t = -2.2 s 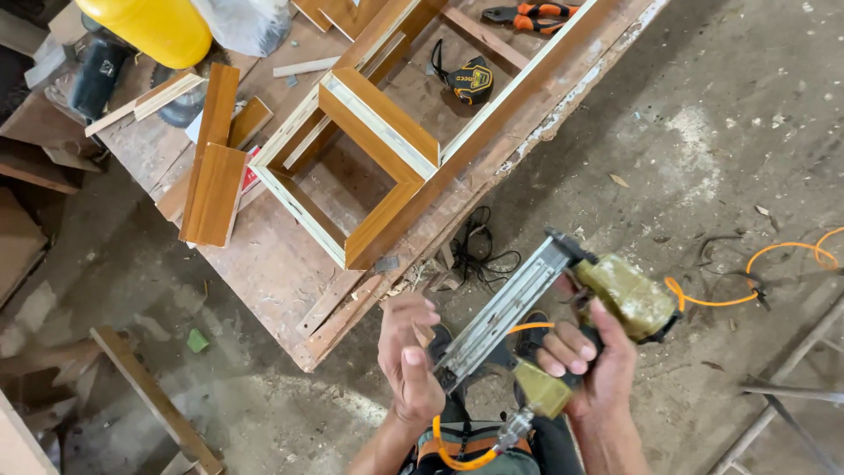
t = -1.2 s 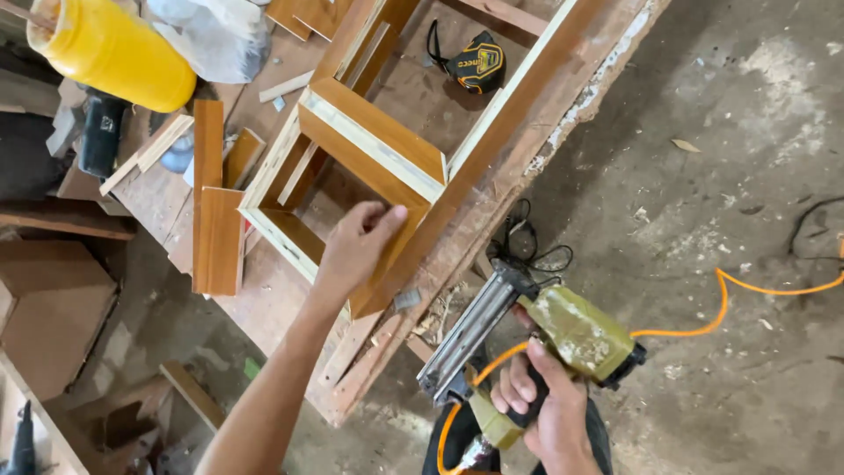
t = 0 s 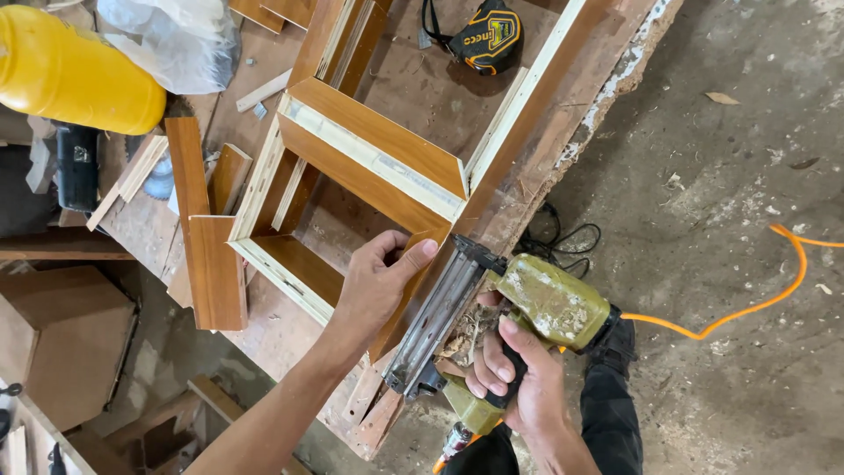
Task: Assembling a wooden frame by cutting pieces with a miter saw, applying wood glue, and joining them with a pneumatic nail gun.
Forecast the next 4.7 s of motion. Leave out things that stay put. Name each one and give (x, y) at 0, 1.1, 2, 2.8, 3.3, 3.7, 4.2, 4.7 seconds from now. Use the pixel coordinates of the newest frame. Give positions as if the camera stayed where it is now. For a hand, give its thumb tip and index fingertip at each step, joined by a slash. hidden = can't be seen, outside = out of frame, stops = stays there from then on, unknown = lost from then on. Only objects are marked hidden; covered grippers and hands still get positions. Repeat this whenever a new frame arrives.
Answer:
olive-green pneumatic nail gun with orange hose: (508, 323) (503, 325) (500, 328) (507, 334) (498, 342) stops
left hand: (433, 246)/(429, 255) (433, 245)/(430, 256) (435, 245)/(428, 258) (430, 245)/(428, 254) (428, 245)/(428, 255) (427, 248)/(433, 253) (420, 268)/(427, 260) (422, 267)/(396, 231)
right hand: (511, 322)/(483, 300) (505, 323)/(477, 309) (498, 323)/(470, 313) (512, 322)/(479, 311) (502, 332)/(470, 321) stops

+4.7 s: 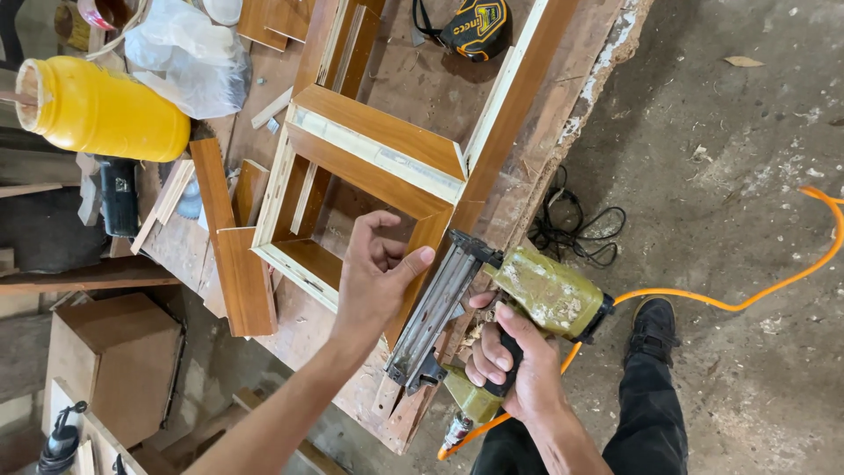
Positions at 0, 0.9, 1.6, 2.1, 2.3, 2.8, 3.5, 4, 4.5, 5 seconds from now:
olive-green pneumatic nail gun with orange hose: (508, 319) (508, 318) (508, 314) (507, 316) (506, 316) (506, 316) (506, 316) (506, 314) (507, 317) (591, 397)
left hand: (429, 251)/(402, 220) (416, 237)/(424, 235) (423, 214)/(438, 223) (421, 216)/(436, 225) (421, 215)/(437, 225) (423, 216)/(425, 219) (423, 216)/(407, 208) (422, 216)/(408, 208) (420, 219)/(395, 207) (421, 214)/(390, 198)
right hand: (508, 308)/(478, 304) (508, 310)/(478, 305) (507, 305)/(478, 303) (506, 307)/(477, 303) (507, 307)/(478, 301) (506, 308)/(477, 302) (503, 306)/(476, 304) (503, 305)/(475, 300) (519, 303)/(485, 296) (592, 386)/(564, 371)

